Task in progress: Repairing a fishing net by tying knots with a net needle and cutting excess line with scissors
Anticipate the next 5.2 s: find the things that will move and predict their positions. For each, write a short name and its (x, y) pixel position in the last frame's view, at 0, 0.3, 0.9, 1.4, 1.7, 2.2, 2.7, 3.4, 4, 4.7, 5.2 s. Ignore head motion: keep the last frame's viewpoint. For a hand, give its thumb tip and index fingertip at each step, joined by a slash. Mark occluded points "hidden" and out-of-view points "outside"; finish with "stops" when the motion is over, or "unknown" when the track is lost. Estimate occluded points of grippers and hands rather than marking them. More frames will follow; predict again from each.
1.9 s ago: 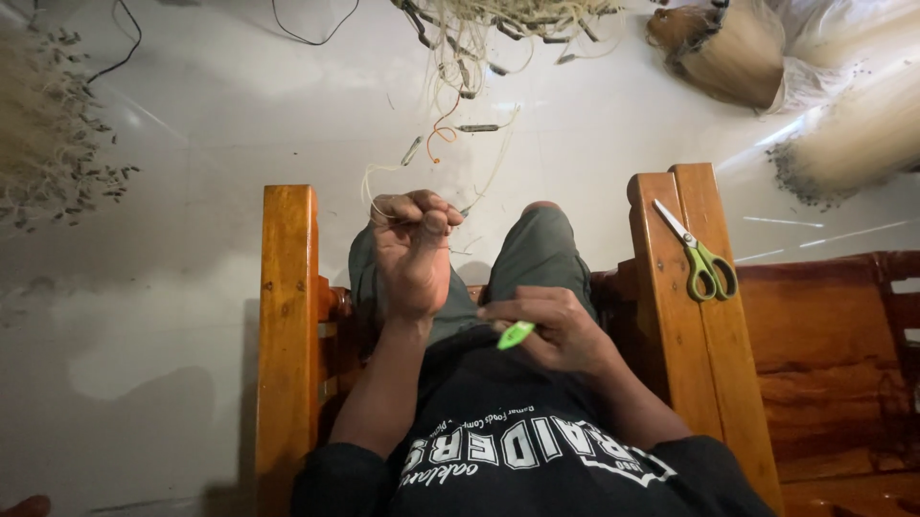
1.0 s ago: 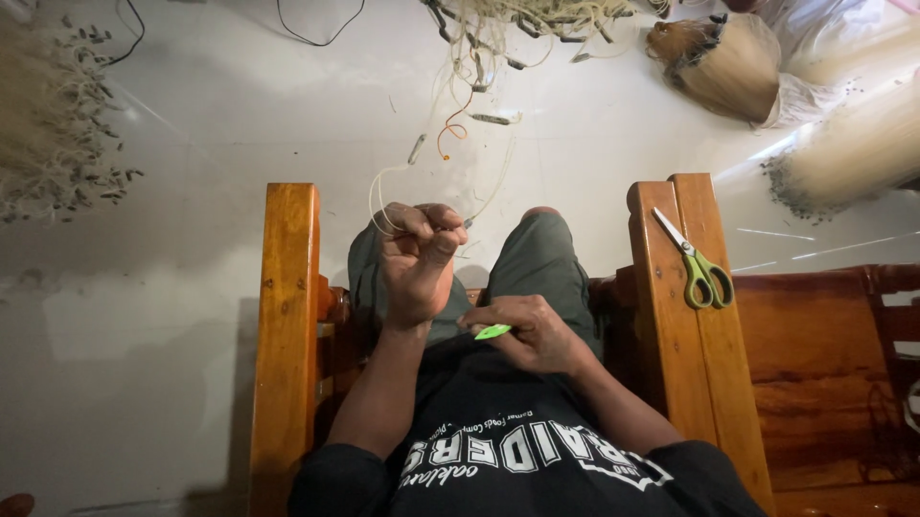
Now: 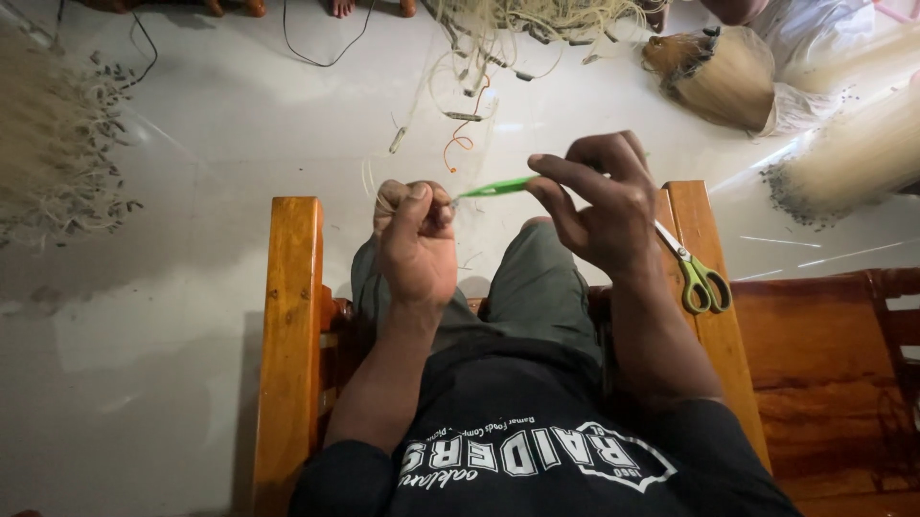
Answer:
green net needle: (539, 181) (497, 193) (670, 235) (682, 235) (561, 268) (536, 237) (535, 201) (541, 233) (609, 176) (546, 183) (509, 221)
fishing net with weighted line: (438, 129) (459, 137) (468, 129) (443, 124) (449, 129) (463, 126) (467, 133) (454, 135) (462, 144) (460, 149) (470, 147)
left hand: (426, 187)/(415, 210) (457, 201)/(442, 218) (458, 192)/(442, 209) (397, 190)/(390, 202) (428, 193)/(392, 214) (420, 191)/(399, 202) (462, 220)/(419, 191) (455, 211)/(428, 200) (469, 237)/(447, 227) (469, 237)/(455, 226) (487, 239)/(474, 220)
right hand: (531, 183)/(532, 160) (491, 220)/(510, 159) (710, 245)/(661, 231) (654, 248)/(657, 229) (542, 288)/(539, 297) (504, 247)/(500, 252) (482, 200)/(480, 207) (500, 240)/(505, 221) (545, 195)/(557, 169) (510, 207)/(519, 192) (473, 260)/(463, 253)

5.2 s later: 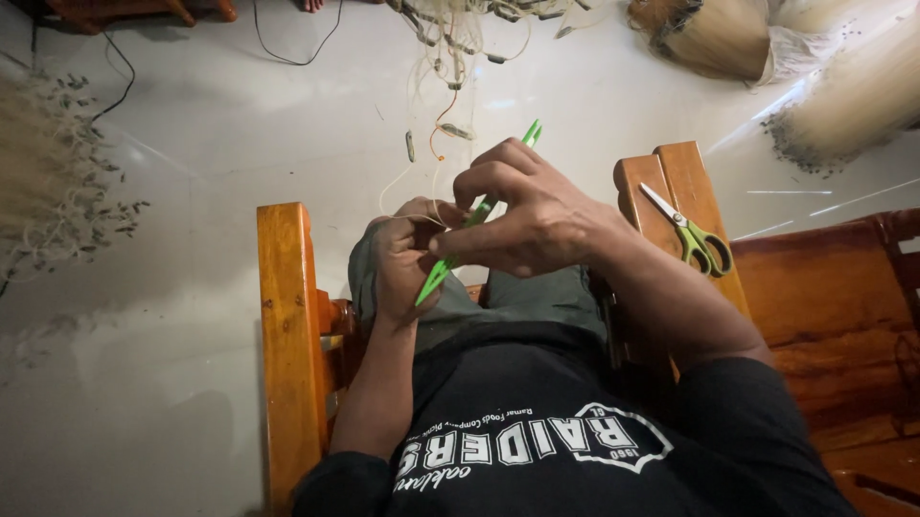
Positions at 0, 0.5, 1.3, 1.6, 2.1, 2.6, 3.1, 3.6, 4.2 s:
green net needle: (480, 213) (789, 286) (603, 193) (568, 131) (511, 170) (761, 171) (603, 180) (651, 210) (587, 350)
fishing net with weighted line: (437, 138) (431, 118) (448, 116) (437, 120) (453, 121) (471, 123) (471, 124) (482, 132) (476, 133)
left hand: (466, 231)/(451, 213) (421, 194)/(401, 196) (420, 173)/(430, 180) (417, 176)/(428, 185) (437, 179)/(444, 187) (463, 193)/(454, 191) (461, 197)/(453, 175) (468, 212)/(462, 204) (462, 216)/(455, 210)
right hand: (447, 256)/(436, 251) (856, 312)/(832, 322) (552, 221)/(542, 217) (506, 142)/(497, 149) (503, 182)/(484, 141) (661, 206)/(671, 148) (561, 211)/(537, 202) (585, 214)/(559, 213) (578, 355)/(533, 355)

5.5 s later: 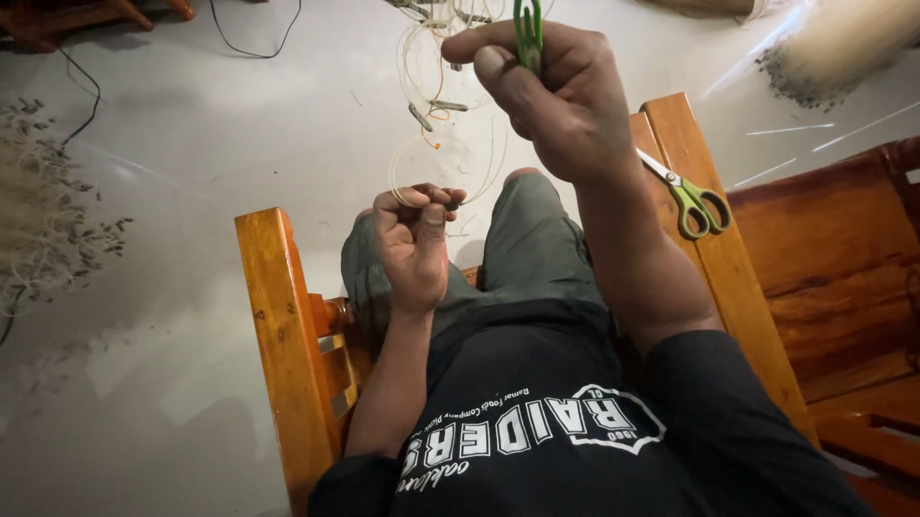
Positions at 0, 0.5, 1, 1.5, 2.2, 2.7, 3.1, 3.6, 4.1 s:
green net needle: (529, 40) (560, 244) (537, 317) (511, 275) (490, 174) (461, 316) (508, 228) (589, 324) (627, 264)
fishing net with weighted line: (440, 118) (449, 117) (434, 108) (418, 122) (411, 115) (439, 109) (400, 116) (430, 121) (430, 117)
left hand: (433, 208)/(425, 204) (452, 198)/(439, 190) (418, 193)/(404, 184) (405, 228)/(400, 206) (383, 221)/(424, 210) (407, 228)/(442, 201) (427, 217)/(412, 213) (429, 210)/(415, 210) (434, 202)/(425, 159)
right hand: (483, 53)/(449, 52) (518, 244)/(477, 226) (509, 320)/(481, 316) (529, 312)/(469, 256) (464, 197)/(466, 170) (472, 346)/(465, 379) (494, 259)/(485, 229) (543, 347)/(514, 332) (544, 260)/(528, 258)

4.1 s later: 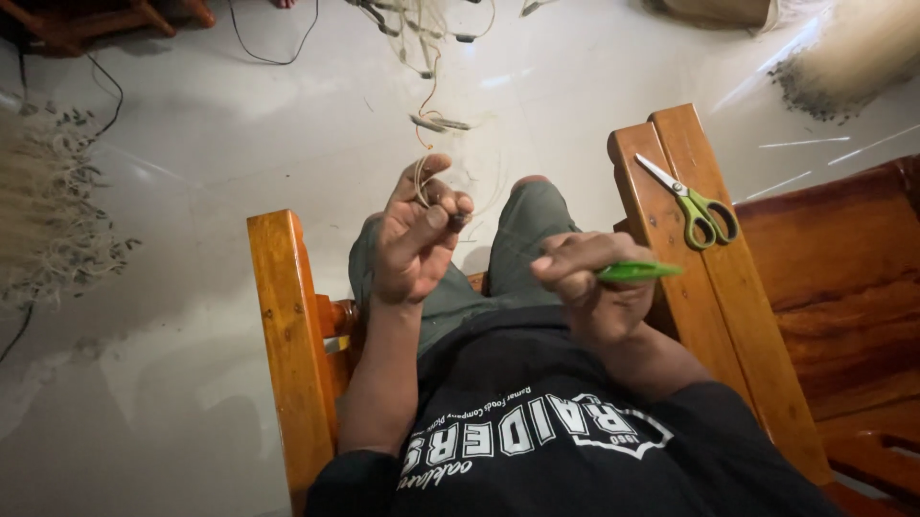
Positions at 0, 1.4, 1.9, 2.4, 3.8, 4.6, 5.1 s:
green net needle: (630, 273) (495, 178) (786, 352) (500, 207) (476, 194) (684, 342) (470, 276)
fishing net with weighted line: (440, 125) (440, 116) (444, 119) (422, 119) (432, 116) (397, 131) (401, 136)
left hand: (441, 208)/(434, 165) (468, 185)/(465, 184) (463, 184)/(435, 176) (410, 192)/(416, 168) (432, 189)/(438, 167) (370, 220)/(384, 212) (353, 237)/(373, 243)
right hand: (547, 267)/(532, 265) (513, 203)/(520, 164) (847, 375)/(794, 369) (505, 218)/(485, 201) (483, 197)/(477, 171) (689, 333)/(694, 329) (459, 283)/(439, 271)

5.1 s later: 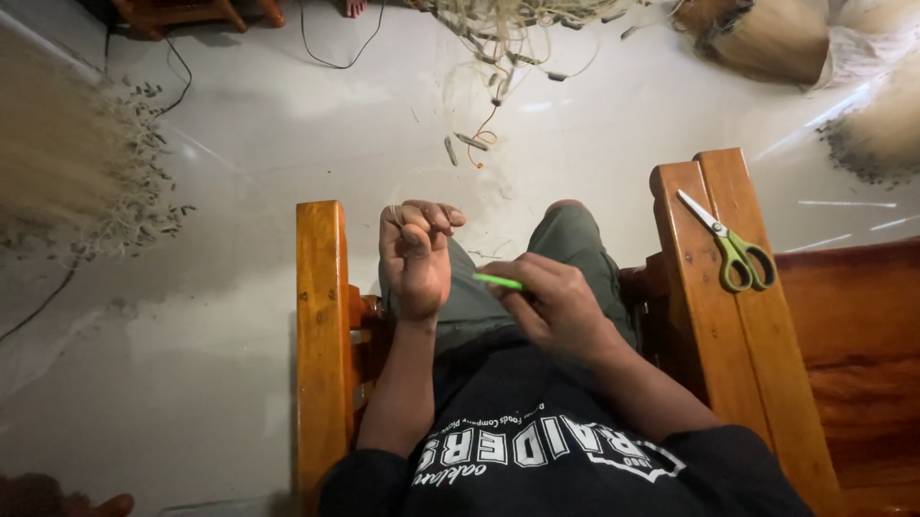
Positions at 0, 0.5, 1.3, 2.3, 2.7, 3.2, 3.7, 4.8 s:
green net needle: (510, 283) (505, 331) (534, 317) (505, 345) (559, 190) (480, 195) (791, 210) (542, 323)
fishing net with weighted line: (466, 144) (468, 150) (452, 145) (445, 136) (441, 141) (454, 138) (456, 130) (465, 130)
left hand: (409, 231)/(422, 240) (427, 238)/(439, 238) (461, 218)/(446, 233) (464, 231)/(415, 228) (426, 205)/(426, 237) (453, 204)/(448, 218) (444, 201)/(450, 211) (482, 208)/(435, 226)
right hand: (499, 288)/(481, 274) (498, 330)/(475, 318) (511, 316)/(495, 311) (493, 372)/(467, 316) (515, 206)/(514, 185) (481, 214)/(478, 166) (817, 262)/(834, 212) (530, 333)/(510, 302)

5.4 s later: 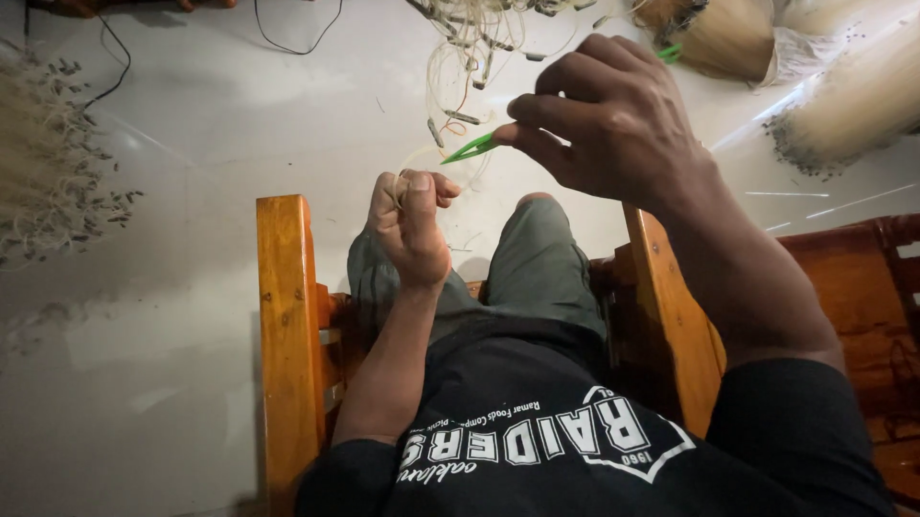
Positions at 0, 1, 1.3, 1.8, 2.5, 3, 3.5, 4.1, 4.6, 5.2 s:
green net needle: (553, 109) (608, 203) (562, 274) (597, 208) (582, 185) (515, 210) (532, 226) (553, 220) (562, 219) (569, 230)
green-handled scissors: (695, 237) (695, 237) (695, 237) (695, 237) (695, 237) (693, 228) (692, 202) (622, 174) (609, 178) (610, 177)
fishing net with weighted line: (451, 125) (462, 128) (466, 126) (515, 99) (585, 80) (524, 98) (560, 115) (569, 132) (579, 133) (593, 136)
left hand: (420, 181)/(425, 206) (458, 188)/(457, 211) (488, 189)/(454, 221) (535, 207)/(507, 176) (577, 159)/(575, 168) (507, 201)/(500, 201) (531, 221)/(526, 219) (558, 213)/(544, 209) (581, 212)/(566, 218) (599, 222)/(582, 230)
right hand: (490, 139)/(513, 117) (591, 226)/(593, 201) (537, 288)/(530, 280) (595, 233)/(587, 187) (704, 222)/(707, 197) (710, 251)/(709, 224) (694, 231)/(703, 206) (609, 181)/(652, 144) (616, 184)/(636, 156) (614, 181)/(637, 154)

